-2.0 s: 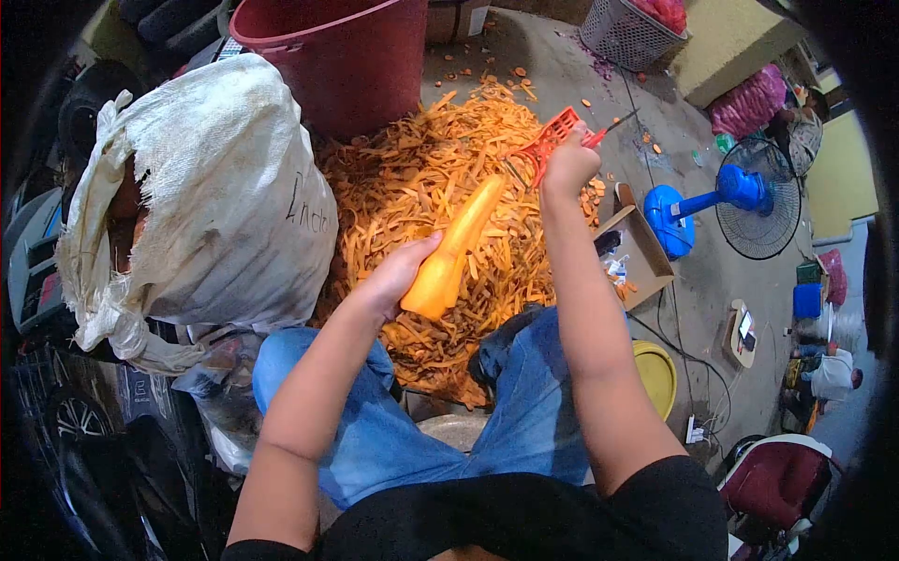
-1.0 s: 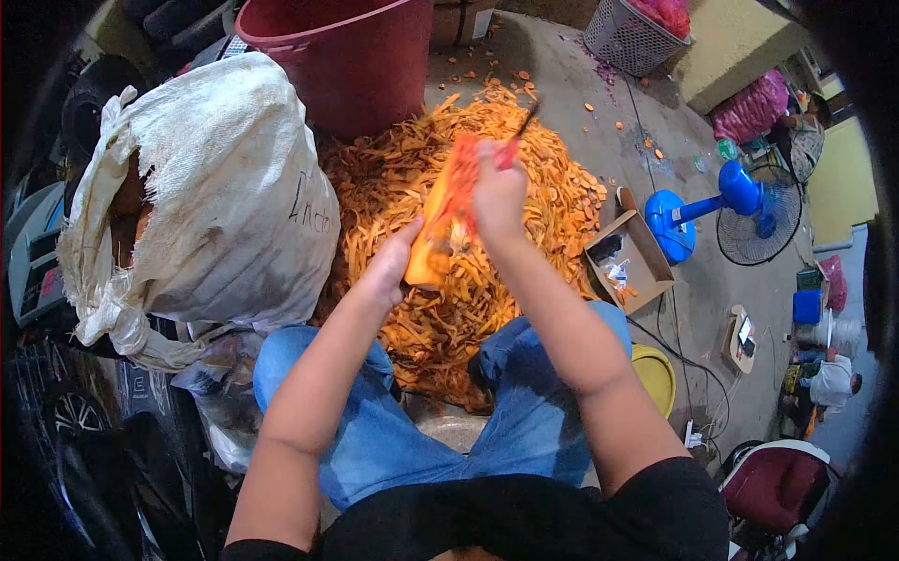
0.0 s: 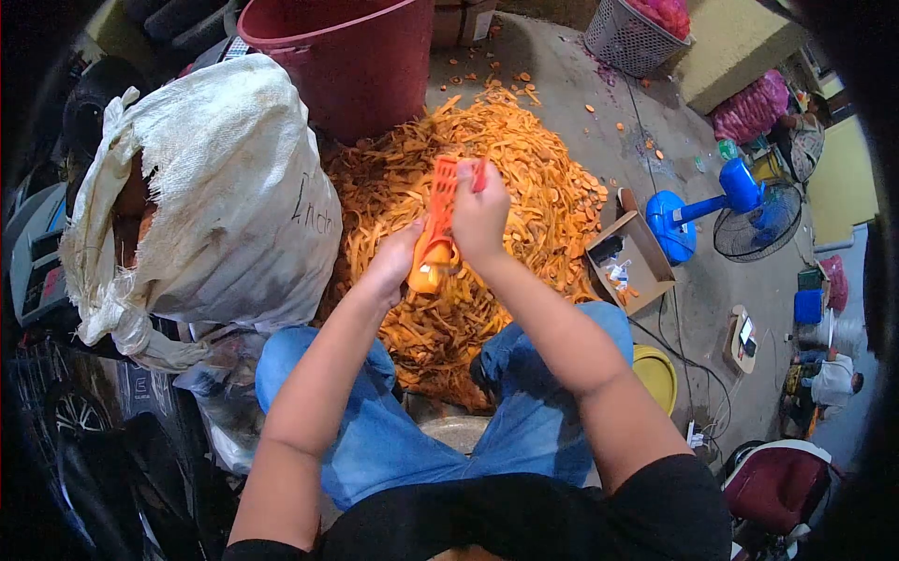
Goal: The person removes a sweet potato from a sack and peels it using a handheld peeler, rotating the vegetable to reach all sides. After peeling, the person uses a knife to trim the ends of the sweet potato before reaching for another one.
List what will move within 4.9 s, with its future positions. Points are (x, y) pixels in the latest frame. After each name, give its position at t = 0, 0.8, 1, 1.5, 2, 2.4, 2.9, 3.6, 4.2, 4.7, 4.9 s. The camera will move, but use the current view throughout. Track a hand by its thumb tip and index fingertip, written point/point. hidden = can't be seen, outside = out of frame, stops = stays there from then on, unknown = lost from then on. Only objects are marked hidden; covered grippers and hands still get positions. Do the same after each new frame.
peeled orange sweet potato: (433, 250) (435, 251) (459, 258) (435, 252) (455, 254) (423, 223) (420, 211) (396, 222) (404, 205) (413, 197) (433, 191)
orange-red plastic peeler: (441, 210) (451, 202) (543, 147) (441, 214) (556, 150) (475, 190) (481, 234) (496, 236) (423, 282) (446, 245) (479, 235)
red-handled knife: (480, 171) (491, 165) (582, 142) (481, 172) (607, 137) (492, 148) (462, 186) (484, 197) (470, 185) (455, 173) (487, 154)
left hand: (421, 219)/(446, 224) (428, 221)/(452, 227) (443, 238)/(460, 245) (421, 219)/(446, 222) (446, 247)/(457, 246) (437, 244)/(435, 225) (430, 231)/(415, 213) (433, 255)/(422, 249) (391, 190)/(398, 180) (371, 188)/(393, 176) (398, 205)/(397, 179)
right hand: (460, 165)/(461, 176) (482, 154)/(479, 165) (575, 130)/(568, 140) (463, 167)/(464, 179) (585, 136)/(577, 144) (477, 147)/(479, 148) (461, 197)/(476, 196) (484, 221)/(491, 219) (406, 236)/(401, 203) (448, 211)/(440, 194) (471, 192)/(467, 174)

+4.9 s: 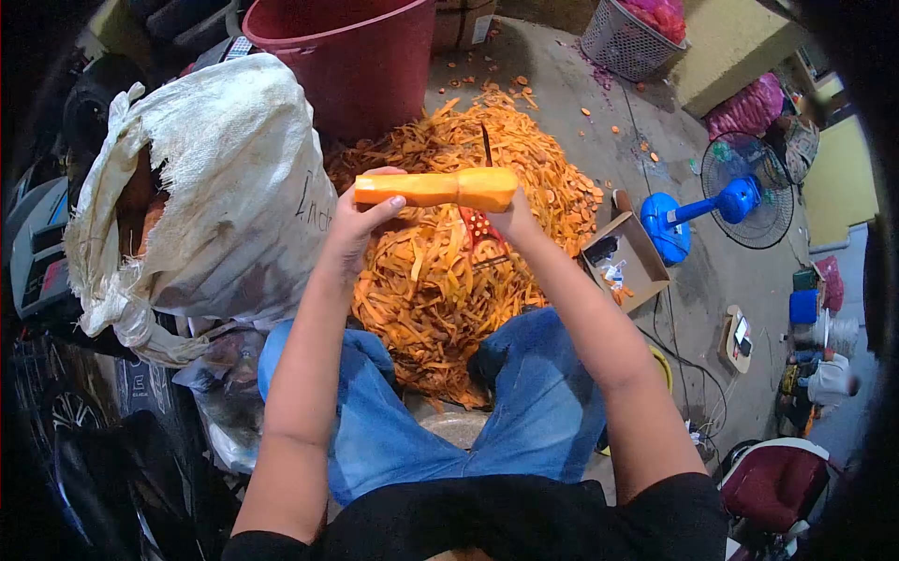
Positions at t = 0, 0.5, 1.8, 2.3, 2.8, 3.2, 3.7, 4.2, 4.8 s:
peeled orange sweet potato: (435, 188) (450, 221) (418, 199) (425, 202) (434, 207) (461, 254) (418, 207) (433, 249) (415, 243)
orange-red plastic peeler: (479, 231) (494, 238) (475, 245) (472, 243) (480, 242) (492, 243) (479, 228) (489, 234) (481, 254)
red-handled knife: (487, 154) (487, 165) (447, 205) (453, 200) (469, 195) (486, 192) (480, 175) (500, 162) (444, 208)
left hand: (404, 199)/(402, 175) (459, 251)/(458, 236) (426, 218)/(414, 197) (434, 226)/(421, 205) (440, 233)/(432, 207) (457, 253)/(458, 223) (438, 233)/(431, 221) (433, 205)/(462, 225) (438, 220)/(425, 219)
right hand: (471, 190)/(468, 173) (486, 201)/(469, 188) (472, 215)/(471, 206) (467, 207)/(479, 202) (475, 205)/(480, 200) (488, 209)/(492, 206) (470, 195)/(473, 204) (474, 188)/(465, 193) (468, 218)/(474, 212)

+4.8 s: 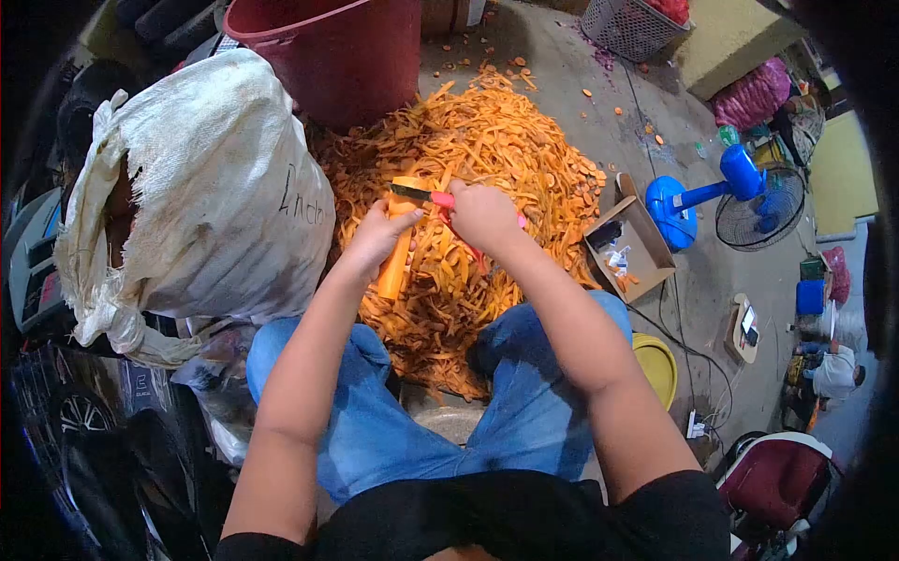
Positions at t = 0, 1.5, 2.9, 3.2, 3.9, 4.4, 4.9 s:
peeled orange sweet potato: (399, 236) (389, 200) (443, 233) (443, 235) (495, 270) (434, 220) (462, 248)
orange-red plastic peeler: (471, 244) (461, 262) (451, 194) (452, 198) (555, 148) (458, 181) (506, 156)
red-handled knife: (430, 196) (437, 196) (506, 133) (499, 143) (597, 140) (512, 130) (548, 141)
left hand: (421, 211)/(410, 209) (368, 175)/(388, 176) (425, 201)/(461, 214) (426, 204)/(459, 214) (471, 256)/(491, 288) (418, 203)/(451, 218) (445, 228)/(474, 248)
right hand: (456, 207)/(462, 200) (422, 224)/(425, 236) (478, 139)/(470, 152) (476, 145)/(470, 156) (587, 131)/(581, 141) (487, 137)/(477, 154) (540, 131)/(537, 139)

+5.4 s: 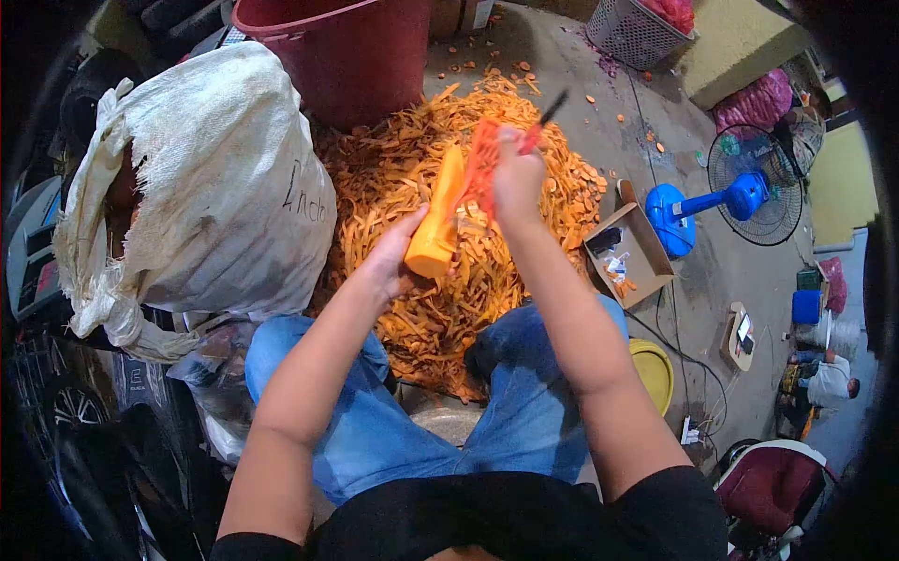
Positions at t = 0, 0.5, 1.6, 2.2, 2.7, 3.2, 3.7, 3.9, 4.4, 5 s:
peeled orange sweet potato: (438, 217) (435, 219) (419, 277) hidden hidden hidden hidden hidden hidden hidden
brown-skinned sweet potato: hidden hidden hidden hidden hidden (93, 164) (395, 212) (403, 197) (437, 246) (443, 235)
orange-red plastic peeler: (479, 168) (513, 154) (587, 137) (577, 140) (566, 141) (559, 141) (500, 166) (487, 172) (448, 200) (519, 151)
red-handled knife: (538, 128) (576, 122) (653, 131) (639, 126) (626, 122) (619, 119) (549, 119) (535, 120) (502, 134) (580, 123)
left hand: (423, 205)/(453, 219) (422, 197)/(460, 218) (413, 303)/(400, 278) (152, 33)/(150, 21) (151, 223)/(144, 217) (61, 122)/(113, 100) (345, 189)/(375, 189) (372, 178)/(386, 176) (428, 202)/(456, 206) (432, 214)/(458, 227)
right hand: (518, 128)/(506, 140) (547, 118)/(537, 140) (626, 118)/(612, 123) (609, 114)/(596, 120) (597, 114)/(585, 118) (589, 113)/(578, 116) (520, 124)/(518, 145) (504, 130)/(501, 147) (472, 145)/(464, 160) (548, 123)/(535, 131)

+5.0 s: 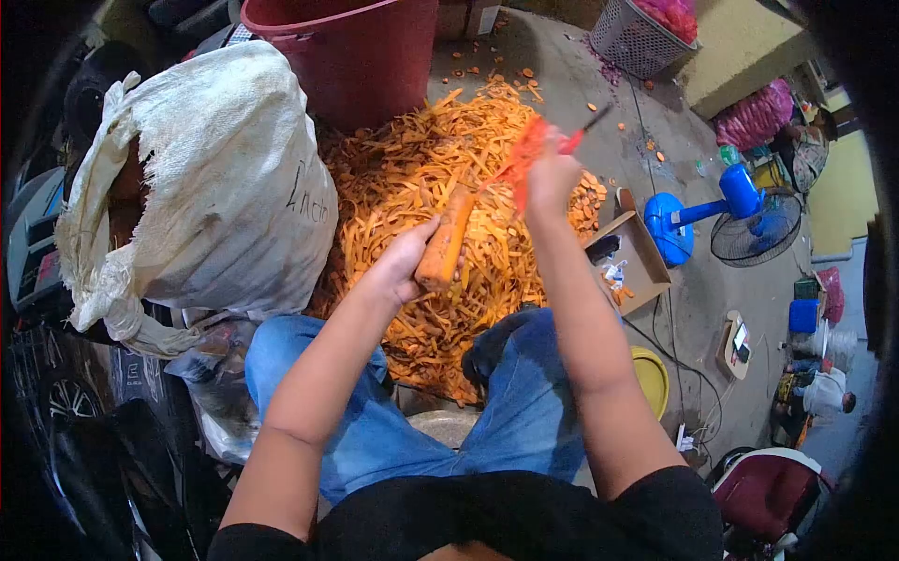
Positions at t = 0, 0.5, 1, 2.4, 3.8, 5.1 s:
brown-skinned sweet potato: (445, 238) (464, 250) (456, 245) (438, 235) (440, 249) (459, 247)
orange-red plastic peeler: (521, 158) (543, 156) (524, 156) (484, 173) (457, 195) (525, 154)
red-handled knife: (582, 132) (592, 137) (567, 143) (549, 134) (500, 158) (573, 141)
left hand: (435, 218)/(460, 231) (453, 221)/(474, 236) (448, 222)/(468, 235) (429, 208)/(455, 220) (434, 209)/(458, 223) (446, 216)/(471, 236)
right hand: (551, 131)/(537, 139) (571, 134)/(565, 146) (553, 132)/(548, 144) (519, 133)/(505, 143) (489, 145)/(486, 157) (560, 129)/(552, 136)

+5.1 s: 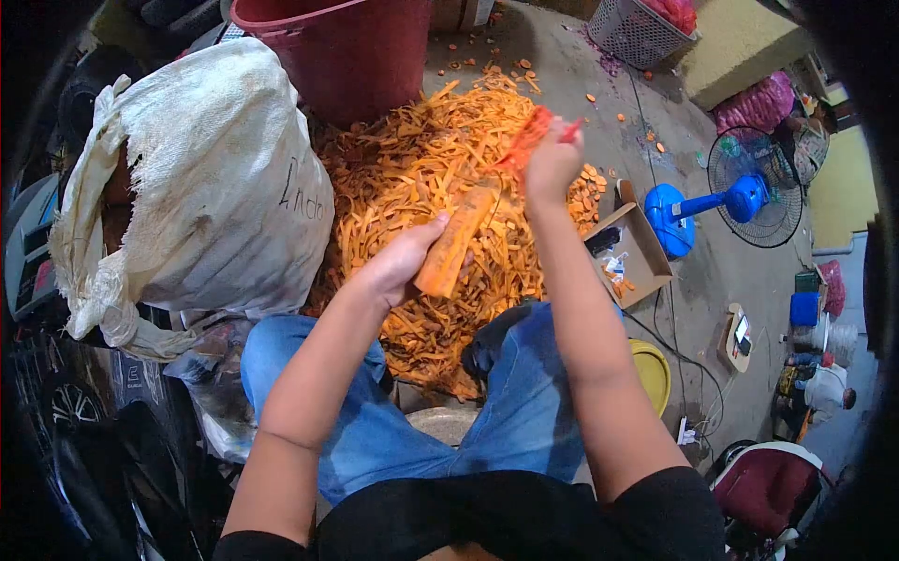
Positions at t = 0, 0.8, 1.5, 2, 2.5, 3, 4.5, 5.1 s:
brown-skinned sweet potato: (455, 244) (439, 223) (458, 259) (432, 235) (451, 238) (457, 243) (443, 244) (438, 245)
orange-red plastic peeler: (523, 146) (489, 161) (554, 148) (443, 197) (527, 148) (549, 144) (448, 199) (441, 202)
red-handled knife: (572, 132) (559, 126) (608, 133) (507, 138) (593, 123) (606, 130) (498, 141) (491, 142)
left hand: (441, 212)/(467, 231) (428, 200)/(462, 214) (450, 232)/(476, 254) (423, 189)/(448, 194) (448, 213)/(473, 231) (447, 216)/(474, 237) (434, 199)/(463, 211) (430, 198)/(455, 208)
right hand: (559, 120)/(550, 127) (526, 124)/(514, 137) (583, 125)/(572, 140) (475, 144)/(466, 153) (562, 120)/(545, 130) (577, 127)/(565, 137) (474, 144)/(470, 157) (470, 146)/(466, 159)

